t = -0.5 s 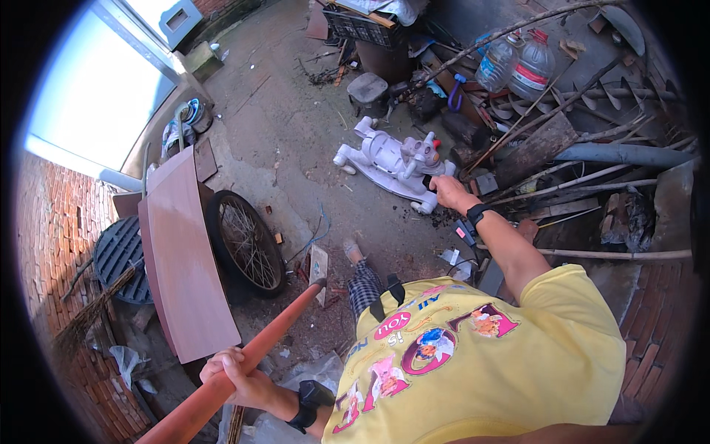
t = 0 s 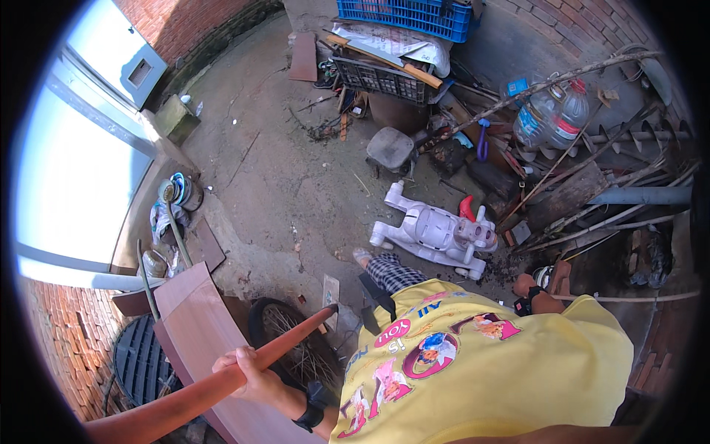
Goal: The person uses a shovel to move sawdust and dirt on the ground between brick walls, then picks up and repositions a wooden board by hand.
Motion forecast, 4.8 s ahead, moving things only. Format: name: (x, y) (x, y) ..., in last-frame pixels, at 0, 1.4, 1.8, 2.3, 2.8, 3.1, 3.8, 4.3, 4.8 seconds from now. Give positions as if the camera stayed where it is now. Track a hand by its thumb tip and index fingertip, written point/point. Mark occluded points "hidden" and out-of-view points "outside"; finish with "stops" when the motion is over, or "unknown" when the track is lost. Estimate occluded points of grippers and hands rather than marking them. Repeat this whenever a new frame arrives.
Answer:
shovel with long orange handle: (253, 362) (208, 55) (234, 48) (239, 48) (238, 44) (247, 42) (273, 54) (356, 147) (563, 355)
small reddish-brown board: (303, 57) (303, 57) (310, 52) (302, 62) (293, 82) (300, 126) (226, 208) (259, 247) (303, 307)
left hand: (239, 349)/(233, 359) (210, 53)/(207, 54) (227, 47)/(223, 49) (225, 44)/(220, 46) (238, 42)/(235, 43) (251, 46)/(250, 47) (273, 65)/(277, 59) (363, 136)/(370, 129) (542, 379)/(549, 370)
right hand: (520, 286)/(523, 284) (308, 49)/(310, 49) (315, 37)/(315, 35) (303, 45)/(304, 46) (290, 71)/(292, 71) (264, 116)/(264, 120) (207, 198)/(206, 201) (236, 237)/(232, 239) (288, 310)/(282, 310)

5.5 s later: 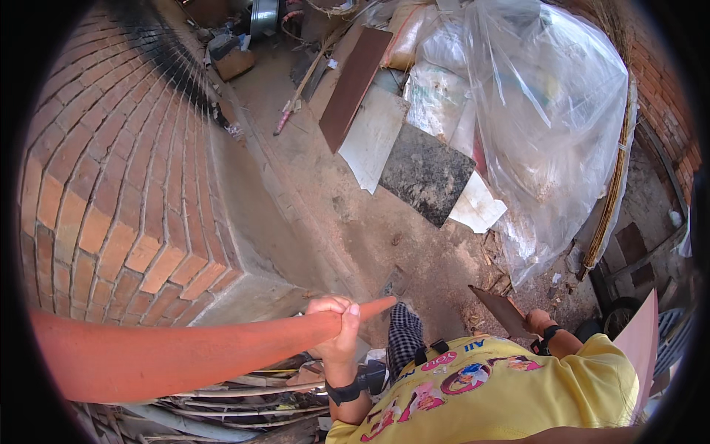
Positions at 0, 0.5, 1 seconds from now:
shovel with long orange handle: (302, 332) (245, 137) (228, 80)
small reddish-brown board: (501, 310) (459, 247) (388, 152)
left hand: (358, 306)/(342, 307) (273, 130)/(266, 131) (243, 76)/(239, 76)
right hand: (526, 325)/(531, 324) (478, 261)/(486, 263) (404, 151)/(411, 153)

